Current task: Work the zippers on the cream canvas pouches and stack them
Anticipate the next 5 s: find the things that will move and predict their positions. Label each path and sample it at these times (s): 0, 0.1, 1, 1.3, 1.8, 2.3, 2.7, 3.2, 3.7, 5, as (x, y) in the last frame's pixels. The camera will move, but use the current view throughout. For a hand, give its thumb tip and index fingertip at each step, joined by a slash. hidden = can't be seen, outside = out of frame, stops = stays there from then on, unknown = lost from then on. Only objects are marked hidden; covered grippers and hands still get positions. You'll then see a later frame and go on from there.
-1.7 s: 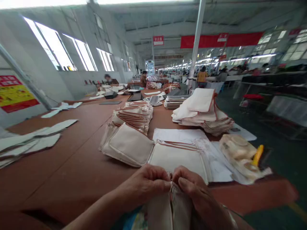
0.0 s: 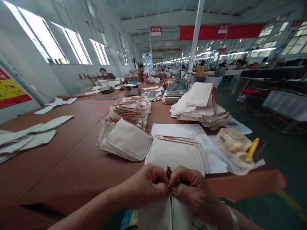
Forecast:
cream canvas pouch with brown trim: (166, 211) (166, 212) (170, 216) (172, 215) (170, 215) (180, 210) (152, 219) (158, 203) (158, 219) (164, 211)
left hand: (166, 194)/(169, 198) (170, 197)/(168, 198) (177, 194)/(164, 198) (178, 193)/(168, 194) (174, 180)/(171, 197) (158, 192)/(159, 193) (170, 186)/(157, 197) (132, 199)/(144, 184) (168, 209)/(157, 192) (163, 168)/(165, 186)
right hand: (172, 191)/(174, 191) (172, 192)/(175, 194) (175, 194)/(183, 203) (181, 191)/(184, 200) (181, 196)/(186, 202) (197, 171)/(201, 177) (174, 216)/(179, 200) (185, 176)/(183, 177) (165, 188)/(170, 193) (172, 186)/(170, 189)

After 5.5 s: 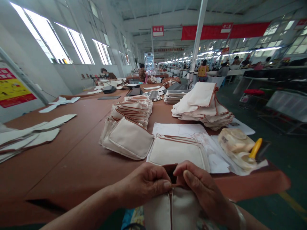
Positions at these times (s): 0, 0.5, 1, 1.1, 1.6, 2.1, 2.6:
cream canvas pouch with brown trim: (171, 208) (171, 208) (174, 200) (173, 202) (174, 204) (178, 205) (178, 206)
left hand: (174, 185)/(168, 195) (178, 182)/(170, 191) (166, 177)/(165, 178) (164, 179)/(167, 182) (167, 179)/(166, 185) (166, 181)/(167, 187) (164, 195)/(173, 195)
right hand: (183, 174)/(177, 182) (178, 182)/(180, 194) (179, 176)/(181, 187) (178, 177)/(177, 186) (175, 175)/(172, 186) (174, 176)/(174, 186) (176, 182)/(176, 188)

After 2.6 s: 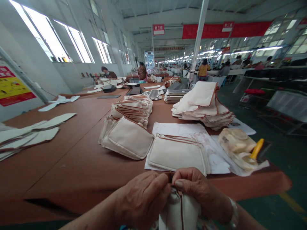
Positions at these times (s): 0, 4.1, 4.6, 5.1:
cream canvas pouch with brown trim: (178, 210) (199, 88) stops
cream canvas pouch with brown trim: (177, 154) hidden hidden (176, 179)
left hand: (164, 198)/(173, 198) (178, 169)/(179, 171) unknown

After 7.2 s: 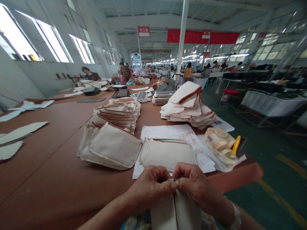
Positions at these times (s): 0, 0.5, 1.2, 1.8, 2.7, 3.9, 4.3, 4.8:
cream canvas pouch with brown trim: (176, 211) (178, 212) (178, 216) (177, 220) (180, 222) (178, 221) stops
left hand: (175, 186)/(169, 190) (169, 187)/(166, 193) (168, 183)/(167, 192) (168, 188)/(167, 196) (167, 189)/(168, 196) (172, 190)/(172, 199) (174, 189)/(172, 195) (166, 188)/(167, 197)
right hand: (177, 185)/(176, 185) (176, 183)/(177, 186) (179, 185)/(179, 191) (180, 188)/(179, 192) (179, 188)/(180, 192) (179, 191)/(178, 192) (180, 191)/(178, 188) (177, 188)/(179, 193)

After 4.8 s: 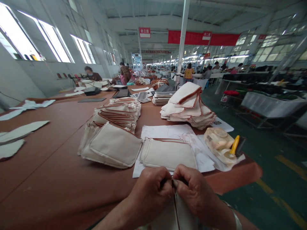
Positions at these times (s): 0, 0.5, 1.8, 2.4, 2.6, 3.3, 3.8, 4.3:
cream canvas pouch with brown trim: (176, 215) (175, 206) (177, 208) (176, 208) (177, 207) (176, 206) (178, 211) (176, 215)
left hand: (166, 184)/(166, 192) (171, 181)/(170, 186) (168, 180)/(169, 182) (171, 181)/(171, 185) (171, 180)/(171, 183) (181, 186)/(172, 193) (179, 194)/(175, 196) (182, 187)/(179, 197)
right hand: (176, 183)/(178, 189) (174, 181)/(179, 184) (177, 180)/(179, 186) (177, 181)/(180, 187) (179, 179)/(181, 185) (177, 181)/(180, 185) (181, 188)/(180, 190) unknown

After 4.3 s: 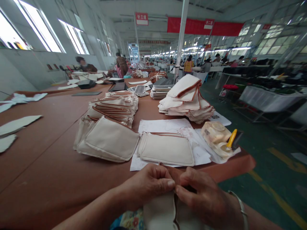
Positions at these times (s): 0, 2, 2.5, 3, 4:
cream canvas pouch with brown trim: (171, 211) hidden (157, 171) (162, 191) (171, 198)

